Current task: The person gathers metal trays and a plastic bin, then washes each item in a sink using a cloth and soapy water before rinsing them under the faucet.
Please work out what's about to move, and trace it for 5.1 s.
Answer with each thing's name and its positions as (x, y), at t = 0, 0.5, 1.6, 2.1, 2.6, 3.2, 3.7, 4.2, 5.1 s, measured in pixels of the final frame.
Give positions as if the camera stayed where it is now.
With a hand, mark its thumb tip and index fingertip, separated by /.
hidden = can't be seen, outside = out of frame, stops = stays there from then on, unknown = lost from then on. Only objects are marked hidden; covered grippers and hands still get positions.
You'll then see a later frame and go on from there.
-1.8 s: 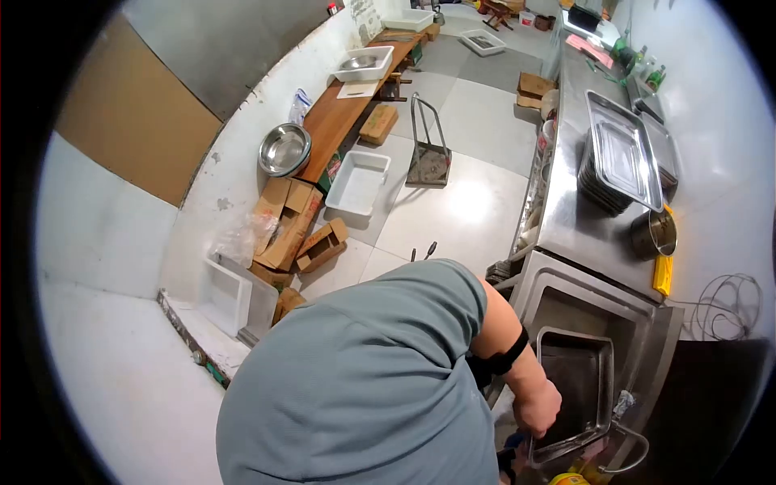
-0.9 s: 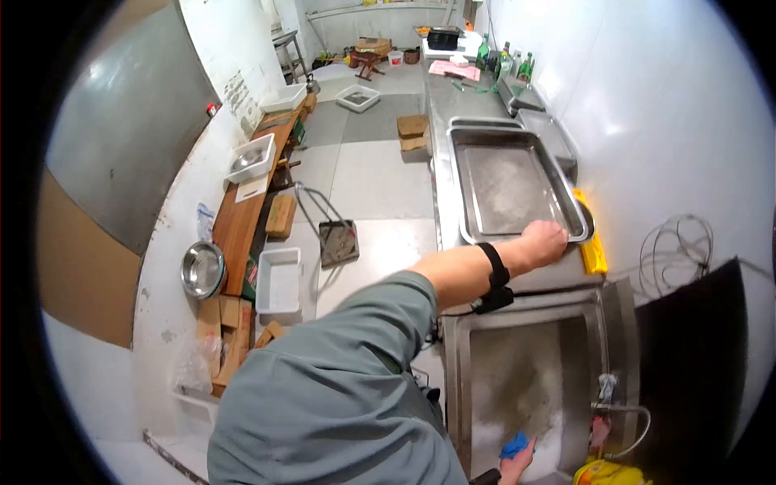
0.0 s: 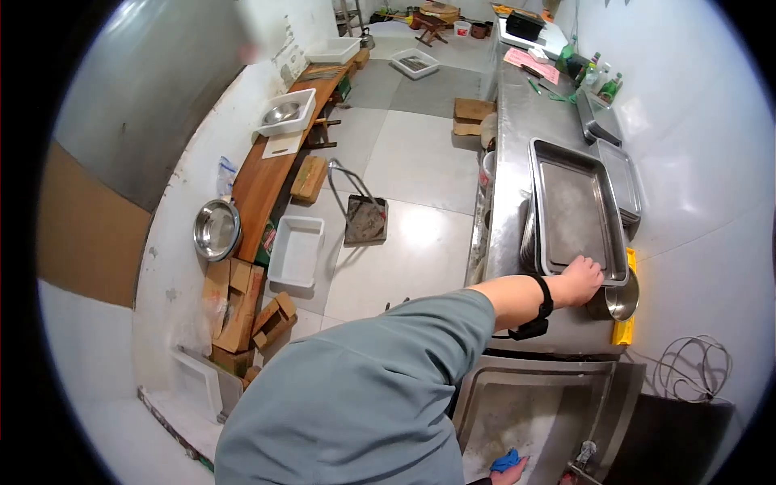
white plastic bin: (296, 251) (296, 251) (296, 251) (296, 251) (282, 249) (255, 244) (263, 224) (468, 333) (561, 431)
blue cloth: (506, 461) (503, 434) hidden hidden hidden hidden (510, 394) (502, 427) outside
left hand: (585, 292)/(588, 281) (377, 339)/(374, 328) (262, 284)/(264, 289) unknown
right hand: (525, 452)/(515, 449) (516, 419)/(508, 422) (514, 387)/(517, 396) unknown

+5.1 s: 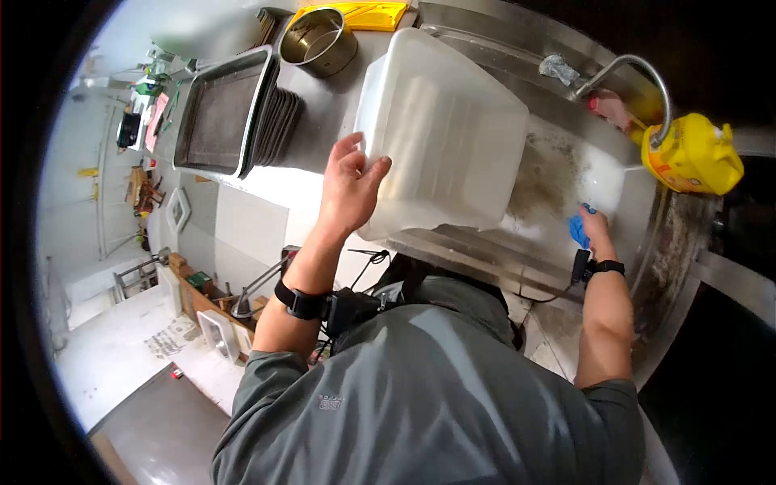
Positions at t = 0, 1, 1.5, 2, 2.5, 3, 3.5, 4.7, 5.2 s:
white plastic bin: (443, 139) (533, 148) (549, 163) (559, 172) (558, 168) (527, 154) (507, 145) (562, 136) (548, 137)
blue cloth: (580, 229) (593, 235) hidden hidden hidden (587, 241) (587, 214) (552, 213) (567, 213)
left hand: (385, 158)/(373, 171) (479, 150)/(476, 144) (492, 163)/(488, 159) (504, 161)/(501, 156) (499, 158)/(496, 156) (467, 151)/(462, 145) (444, 148)/(438, 143) (570, 180)/(557, 185) (510, 143)/(494, 148)
right hand: (580, 204)/(584, 213) (606, 222)/(613, 224) (728, 121)/(723, 112) (720, 125)/(722, 116) (720, 123)/(723, 119) (604, 216)/(609, 213) (583, 217)/(587, 218) (553, 208)/(555, 204) (572, 206)/(576, 203)

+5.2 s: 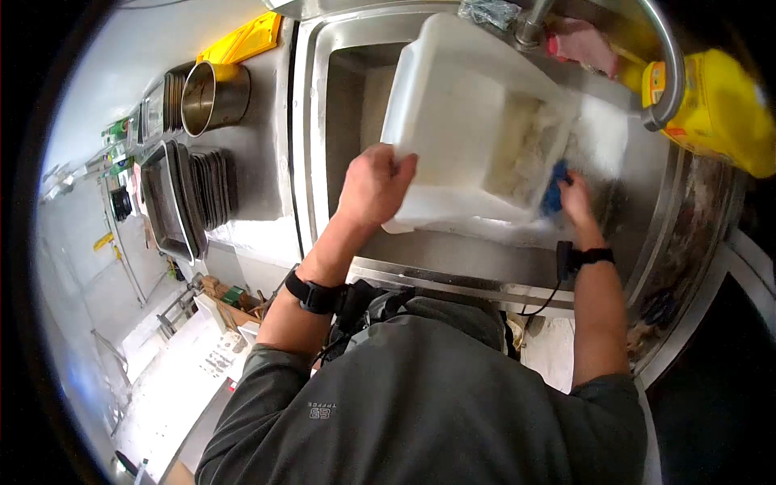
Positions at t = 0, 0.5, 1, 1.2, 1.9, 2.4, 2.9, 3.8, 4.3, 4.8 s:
white plastic bin: (475, 127) (464, 136) (468, 142) (468, 139) (473, 136) (486, 133) (476, 131) (481, 136) (487, 135) (478, 139)
blue cloth: (555, 188) (574, 194) (523, 113) (516, 114) (516, 129) (439, 110) (491, 140) (458, 142) (464, 150) (473, 142)
left hand: (416, 158)/(396, 171) (378, 161)/(370, 176) (384, 157)/(382, 174) (393, 154)/(390, 170) (395, 149)/(393, 166) (410, 151)/(404, 165) (398, 144)/(398, 161) stops
right hand: (561, 176)/(568, 170) (580, 191)/(588, 182) (543, 117)/(545, 101) (538, 125)/(532, 110) (524, 133)/(537, 115) (440, 133)/(443, 119) (505, 133)/(509, 120) (430, 162)/(424, 160) (453, 181)/(442, 176) (437, 149)/(437, 140)

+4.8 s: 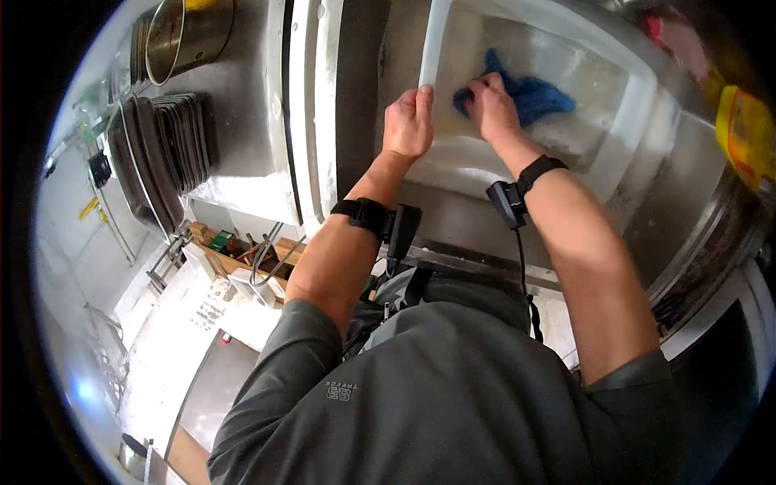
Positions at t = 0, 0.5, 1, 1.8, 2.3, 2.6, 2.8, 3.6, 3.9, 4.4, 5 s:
white plastic bin: (536, 97) (535, 97) (524, 90) (533, 92) (537, 95) (534, 90) (535, 90) (545, 109) (545, 109) (530, 113) (531, 109)
blue cloth: (521, 96) (502, 104) (553, 97) (458, 23) (439, 126) (537, 107) (569, 95) (491, 68) (574, 93) (571, 97) (486, 78)
left hand: (429, 83)/(427, 101) (421, 80)/(420, 99) (415, 83)/(418, 103) (410, 83)/(415, 108) (423, 76)/(425, 108) (441, 92)/(426, 105) (445, 96)/(422, 105) (484, 70)/(477, 60) (468, 92)/(460, 79) (427, 74)/(424, 82) (425, 65)/(432, 83)
right hand: (475, 96)/(475, 85) (488, 136)/(478, 130) (565, 98)/(563, 76) (472, 3)/outside (441, 122)/(443, 114) (563, 98)/(565, 89) (582, 88)/(594, 81) (510, 81)/(499, 68) (580, 94)/(589, 87) (577, 103)/(580, 93) (493, 74)/(502, 59)

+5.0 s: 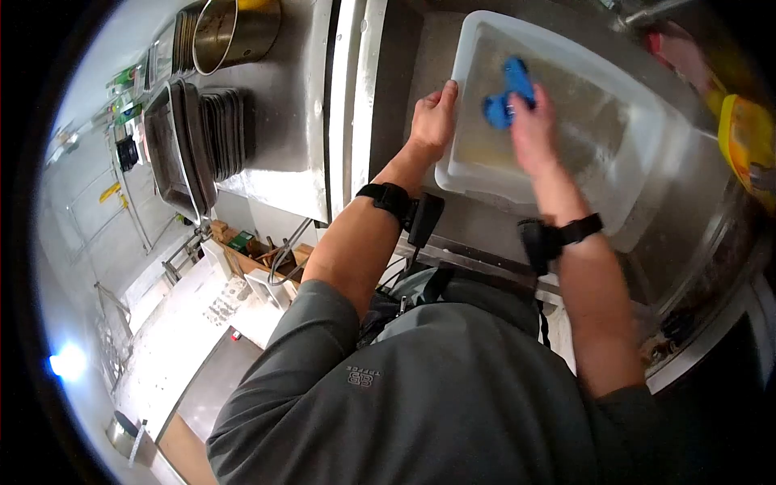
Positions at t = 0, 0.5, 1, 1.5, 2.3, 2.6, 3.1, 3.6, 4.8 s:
white plastic bin: (548, 124) (550, 108) (550, 116) (531, 118) (527, 101) (527, 112) (535, 137) (536, 121) (532, 141)
blue cloth: (508, 95) (482, 142) (552, 164) (597, 194) (643, 193) (622, 174) (591, 183) (621, 85) (634, 144)
left hand: (455, 80)/(460, 97) (472, 85)/(463, 97) (468, 88)/(451, 106) (455, 80)/(440, 96) (422, 72)/(417, 99) (424, 93)/(407, 108) (434, 120)/(413, 110) (438, 122)/(417, 109) (440, 127)/(423, 122)
right hand: (514, 90)/(522, 78) (500, 171)/(492, 155) (557, 171)/(558, 156) (594, 201)/(606, 189) (646, 192)/(651, 176) (630, 162)/(635, 152) (595, 198)/(605, 185) (630, 91)/(638, 86) (664, 148)/(664, 139)

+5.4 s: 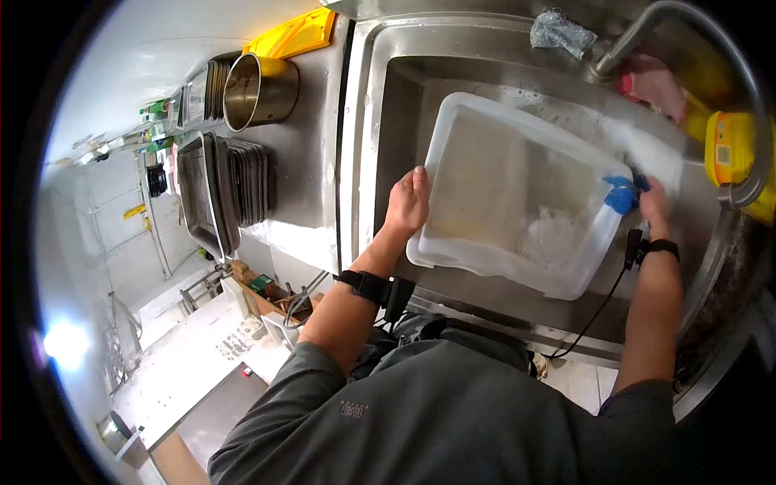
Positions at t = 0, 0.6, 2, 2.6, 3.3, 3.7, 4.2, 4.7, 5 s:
white plastic bin: (519, 196) (528, 196) (536, 193) (525, 192) (522, 190) (530, 192) (532, 179) (536, 187) (543, 192)
blue cloth: (623, 193) (646, 159) (511, 101) (638, 228) (632, 149) (466, 124) (450, 206) (461, 136) (484, 146)
left hand: (422, 166)/(424, 183) (448, 167)/(433, 152) (459, 190)/(447, 194) (448, 181)/(435, 193) (437, 175)/(431, 189) (439, 177)/(434, 192) (436, 163)/(440, 179) (446, 174)/(442, 187) (458, 185)/(448, 201)
right hand: (640, 181)/(646, 176) (644, 169)/(648, 157) (524, 104)/(526, 93) (658, 209)/(666, 206) (627, 155)/(632, 143) (464, 137)/(465, 129) (447, 210)/(448, 197) (456, 148)/(464, 144) (485, 136)/(495, 134)

